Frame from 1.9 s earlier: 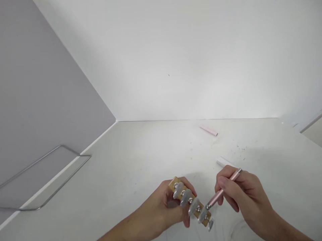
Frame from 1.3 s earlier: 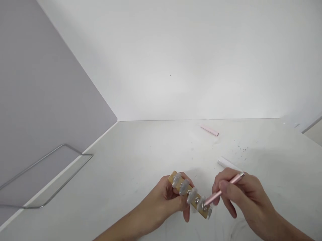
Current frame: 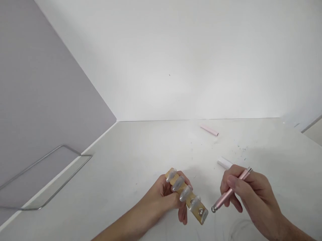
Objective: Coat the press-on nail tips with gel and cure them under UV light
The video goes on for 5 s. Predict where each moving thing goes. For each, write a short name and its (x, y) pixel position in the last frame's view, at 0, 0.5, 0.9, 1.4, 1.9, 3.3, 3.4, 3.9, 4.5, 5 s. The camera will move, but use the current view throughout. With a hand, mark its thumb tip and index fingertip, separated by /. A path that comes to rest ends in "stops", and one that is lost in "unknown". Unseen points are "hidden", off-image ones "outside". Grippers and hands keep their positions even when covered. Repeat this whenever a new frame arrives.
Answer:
wooden holder with press-on nail tips: (186, 195) (187, 195) (188, 194) (189, 194) (188, 195) (192, 200) stops
pink magnetic nail pen with metal tips: (231, 189) (228, 189) (227, 192) (227, 194) (228, 189) (224, 187) (225, 190) (223, 197) (222, 187) (221, 193)
left hand: (183, 202)/(189, 192) (184, 200)/(189, 190) (186, 199)/(190, 190) (186, 200)/(189, 190) (186, 200)/(190, 190) (189, 212)/(193, 202) (189, 212)/(192, 202) (191, 211)/(193, 203) (194, 209)/(192, 202) (194, 211)/(194, 205)
right hand: (223, 174)/(227, 201) (221, 177)/(226, 203) (221, 181)/(226, 205) (218, 186)/(225, 208) (222, 178)/(225, 201) (220, 179)/(224, 203) (220, 180)/(224, 204) (216, 187)/(219, 210) (217, 178)/(217, 200) (216, 188)/(210, 209)

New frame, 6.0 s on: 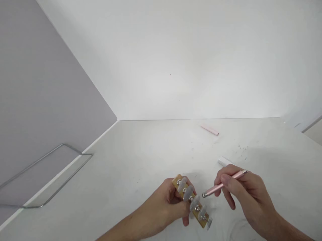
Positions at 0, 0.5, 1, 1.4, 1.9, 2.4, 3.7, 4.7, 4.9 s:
pink magnetic nail pen with metal tips: (224, 183) (219, 190) (216, 194) (217, 195) (219, 190) (222, 182) (218, 191) (217, 194) (217, 194)
left hand: (190, 212)/(191, 206) (194, 211)/(196, 205) (193, 212)/(194, 207) (195, 211)/(195, 206) (194, 212)/(197, 208) (192, 214)/(193, 209) (199, 212)/(197, 210) (195, 213)/(200, 208) (195, 213)/(198, 207)
right hand: (219, 173)/(218, 195) (214, 183)/(211, 204) (211, 188)/(206, 209) (211, 190)/(206, 212) (213, 184)/(211, 202) (217, 173)/(218, 195) (212, 184)/(207, 206) (212, 187)/(207, 209) (210, 188)/(207, 210)

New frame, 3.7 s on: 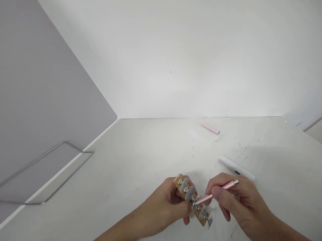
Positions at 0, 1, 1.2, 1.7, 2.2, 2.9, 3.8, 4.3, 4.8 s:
pink magnetic nail pen with metal tips: (216, 193) (215, 195) (215, 196) (216, 198) (217, 202) (216, 200) (220, 184) (218, 190) (217, 186)
left hand: (197, 213)/(195, 210) (192, 213)/(197, 209) (192, 213)/(196, 208) (194, 211)/(193, 208) (194, 212)/(194, 206) (195, 212)/(193, 209) (190, 214)/(193, 210) (192, 213)/(197, 207) (193, 214)/(192, 209)
right hand: (210, 185)/(205, 207) (210, 188)/(205, 211) (208, 190)/(205, 212) (210, 194)/(207, 216) (210, 196)/(208, 219) (210, 195)/(207, 217) (217, 179)/(215, 199) (213, 187)/(210, 207) (213, 181)/(207, 202)

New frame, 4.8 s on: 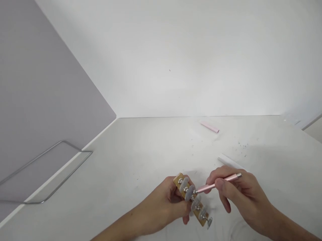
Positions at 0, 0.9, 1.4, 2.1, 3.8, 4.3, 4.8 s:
wooden holder with press-on nail tips: (192, 200) (194, 199) (194, 199) (192, 198) (165, 196) (174, 211) (183, 190)
pink magnetic nail pen with metal tips: (217, 183) (218, 189) (216, 190) (218, 190) (202, 136) stops
white handheld UV lamp: (234, 165) (234, 165) (234, 165) (234, 165) hidden (235, 179) (227, 175)
left hand: (193, 211)/(193, 206) (195, 209)/(197, 205) (197, 208)/(195, 207) (192, 210)/(196, 205) (181, 213)/(178, 188) (186, 214)/(179, 190) (189, 195)/(179, 182)
right hand: (213, 178)/(207, 199) (212, 185)/(209, 204) (212, 186)/(201, 200) (214, 182)/(206, 201) (196, 129)/(198, 126) (236, 185)/(237, 178) (222, 179)/(227, 180)

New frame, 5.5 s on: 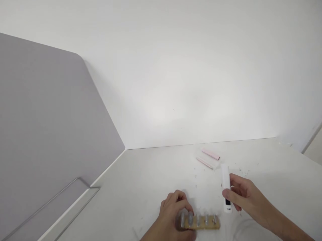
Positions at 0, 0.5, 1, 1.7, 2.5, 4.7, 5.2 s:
wooden holder with press-on nail tips: (198, 222) (208, 222) (220, 226) (225, 232) stops
white handheld UV lamp: (226, 188) (228, 196) (214, 212) (210, 214) (210, 218) (218, 211) (222, 213)
left hand: outside/(190, 218) outside/(189, 225) (201, 240)/(202, 228) (197, 238)/(200, 221) (186, 233)/(187, 233) unknown
right hand: (221, 188)/(228, 198) (220, 199)/(224, 203) (209, 221)/(213, 223) (205, 221)/(203, 215) (205, 225)/(202, 217) (209, 223)/(214, 226) (211, 219)/(208, 216)

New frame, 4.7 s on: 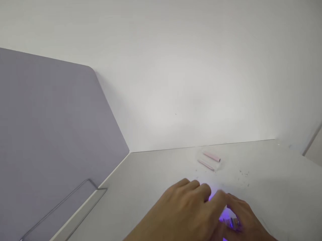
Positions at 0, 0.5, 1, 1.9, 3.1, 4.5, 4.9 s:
white handheld UV lamp: (217, 206) (222, 207) (217, 206) (222, 207) (219, 207) (218, 215) (215, 214)
right hand: (210, 217)/(215, 221) (211, 213)/(209, 212) (216, 217)/(209, 204) (216, 216)/(211, 214) (211, 220)/(219, 227) (214, 224)/(220, 230) (214, 224)/(220, 232)

